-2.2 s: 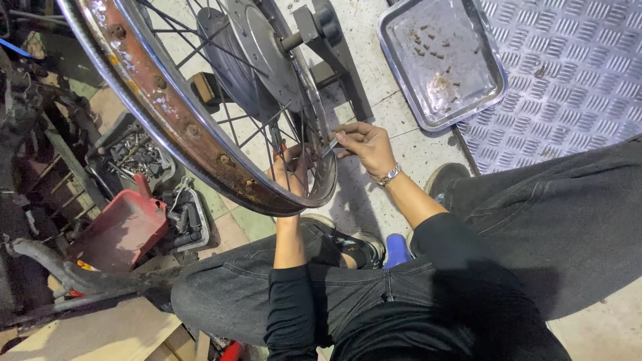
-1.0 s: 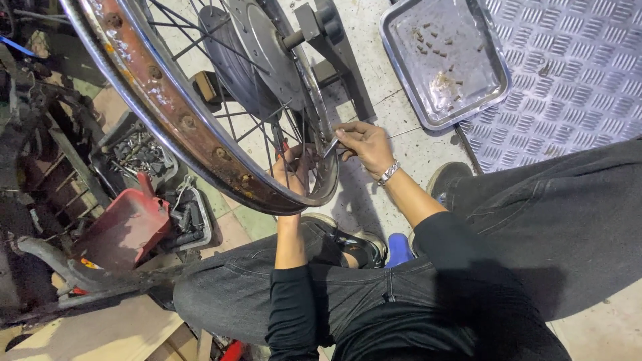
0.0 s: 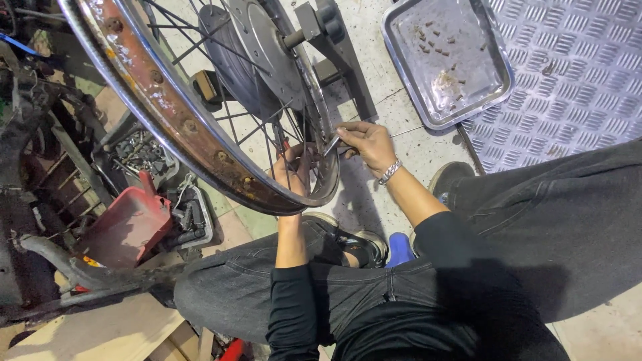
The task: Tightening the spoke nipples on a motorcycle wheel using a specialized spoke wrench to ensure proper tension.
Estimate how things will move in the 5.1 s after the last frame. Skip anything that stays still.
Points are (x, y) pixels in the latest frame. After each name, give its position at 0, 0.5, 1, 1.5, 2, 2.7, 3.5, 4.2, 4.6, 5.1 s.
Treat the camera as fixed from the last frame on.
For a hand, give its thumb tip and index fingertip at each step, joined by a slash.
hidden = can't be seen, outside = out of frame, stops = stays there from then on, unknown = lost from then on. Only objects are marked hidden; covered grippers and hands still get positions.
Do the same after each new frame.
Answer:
small silver spoke wrench: (332, 144) (327, 158) (334, 146) (332, 147) (326, 160) (331, 147) stops
right hand: (337, 129)/(339, 125) (329, 164)/(327, 154) (341, 133)/(344, 130) (338, 135)/(340, 129) (327, 166)/(327, 158) (334, 129)/(338, 124) (336, 140)/(345, 132) (339, 133)/(341, 131) (340, 134)/(342, 132) (336, 137)/(338, 135)

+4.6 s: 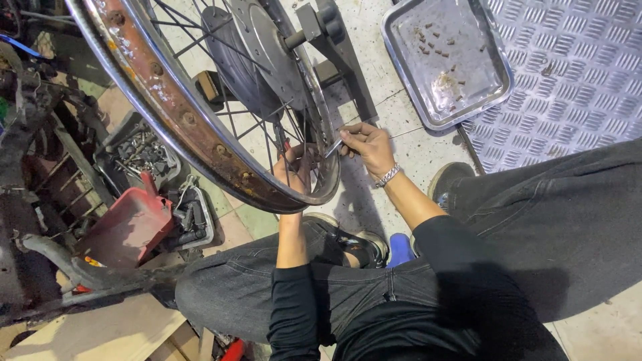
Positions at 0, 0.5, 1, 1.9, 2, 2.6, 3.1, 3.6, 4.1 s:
spoked motorcycle wheel with rusty rim: (248, 62) (249, 61) (252, 61) (243, 112) (253, 98) (277, 60) (290, 54) (287, 53) (280, 58)
small silver spoke wrench: (334, 147) (333, 146) (336, 154) hidden hidden (307, 173) (320, 178) (323, 158) (315, 178)
left hand: (310, 150)/(311, 144) (313, 149)/(313, 145) (316, 148)/(312, 143) (244, 206)/(241, 197) (253, 186)/(250, 180) (305, 172)/(304, 166) (325, 183)/(321, 178) (308, 159)/(315, 149) (315, 179)/(310, 176)
right hand: (340, 132)/(342, 130) (336, 135)/(338, 133) (337, 153)/(342, 147) (278, 222)/(294, 152) (288, 207)/(295, 179) (332, 201)/(328, 153) (325, 197)/(324, 160) (328, 198)/(329, 163) (323, 200)/(322, 165)

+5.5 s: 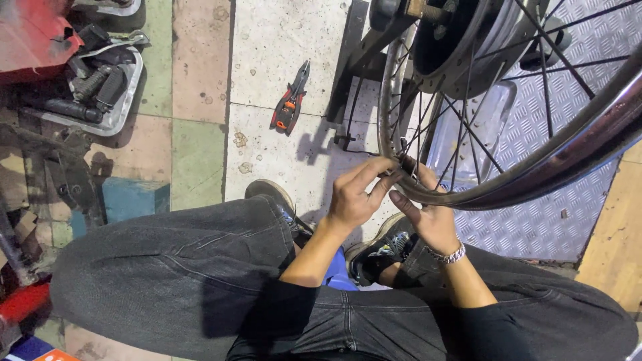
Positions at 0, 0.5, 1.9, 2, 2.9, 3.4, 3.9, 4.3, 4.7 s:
spoked motorcycle wheel with rusty rim: (480, 33) (477, 33) (477, 32) (477, 31) (477, 33) (477, 32) (478, 31) (476, 29) (509, 43)
small silver spoke wrench: (392, 173) (386, 156) (390, 166) hidden hidden hidden (385, 166) (383, 159) (388, 165)
left hand: (400, 175)/(400, 168) (372, 147)/(377, 136) (391, 169)/(389, 161) (400, 176)/(400, 168) (383, 179)/(392, 174) (384, 181)/(393, 177) (381, 177)/(386, 172) (389, 164)/(383, 151) (422, 171)/(413, 157)
right hand: (387, 194)/(402, 161) (385, 193)/(402, 160) (382, 195)/(398, 160) (383, 197)/(399, 162) (382, 194)/(397, 160) (386, 195)/(399, 164) (386, 194)/(397, 162) (394, 191)/(401, 167) (394, 194)/(413, 176)

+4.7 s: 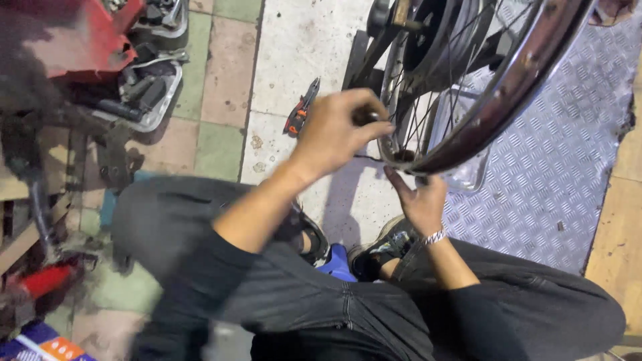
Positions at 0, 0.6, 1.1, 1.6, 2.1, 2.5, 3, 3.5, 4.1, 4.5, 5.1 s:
spoked motorcycle wheel with rusty rim: (459, 38) (434, 44) (449, 60) (460, 54) (460, 57) (466, 58) (465, 54) (468, 53) stops
small silver spoke wrench: (374, 145) (379, 148) (384, 152) (375, 136) (367, 122) (370, 130) (373, 121) (365, 129) (376, 131) (375, 127) (370, 113)
left hand: (395, 129)/(387, 117) (375, 144)/(377, 141) (379, 168)/(382, 153) (371, 150)/(374, 143) (361, 123)/(362, 116) (369, 139)/(370, 130) (369, 111)/(374, 111) (371, 133)/(372, 124) (375, 136)/(375, 131) (374, 135)/(369, 141) (372, 109)/(374, 108)
right hand: (380, 168)/(396, 153) (380, 180)/(397, 162) (383, 180)/(395, 169) (368, 145)/(384, 134) (364, 135)/(381, 119) (366, 142)/(383, 128) (366, 138)/(384, 125) (366, 140)/(384, 129) (366, 143)/(384, 131) (373, 139)/(385, 132) (365, 139)/(383, 126)

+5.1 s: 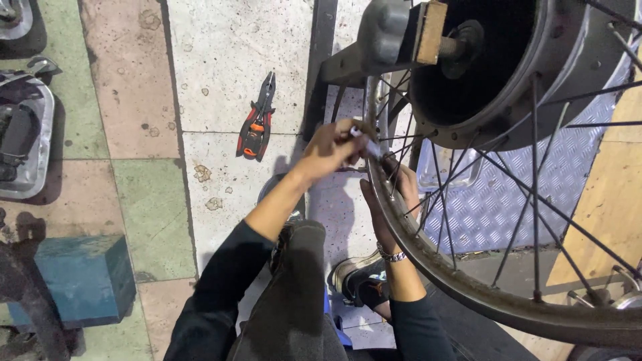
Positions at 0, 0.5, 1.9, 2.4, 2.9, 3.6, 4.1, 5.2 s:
small silver spoke wrench: (368, 143) (365, 165) (372, 165) (379, 139) (377, 152) (374, 173) (371, 172) (368, 168)
left hand: (371, 139)/(372, 134) (372, 171)/(369, 159) (373, 180)/(363, 175) (373, 111)/(370, 119) (344, 160)/(343, 174) (366, 182)/(362, 201) (359, 182)/(356, 200) (356, 169)/(349, 189)

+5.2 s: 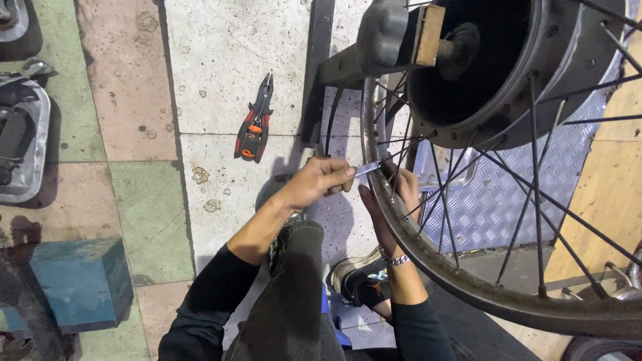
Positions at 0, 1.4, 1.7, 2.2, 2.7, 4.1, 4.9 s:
small silver spoke wrench: (366, 168) (370, 170) (367, 163) (360, 147) (364, 170) (366, 164) (368, 153)
left hand: (354, 169)/(347, 189) (355, 177)/(357, 196) (352, 165)/(351, 184) (349, 133)/(347, 152) (351, 172)/(348, 189) (350, 164)/(348, 180) (360, 140)/(361, 153)

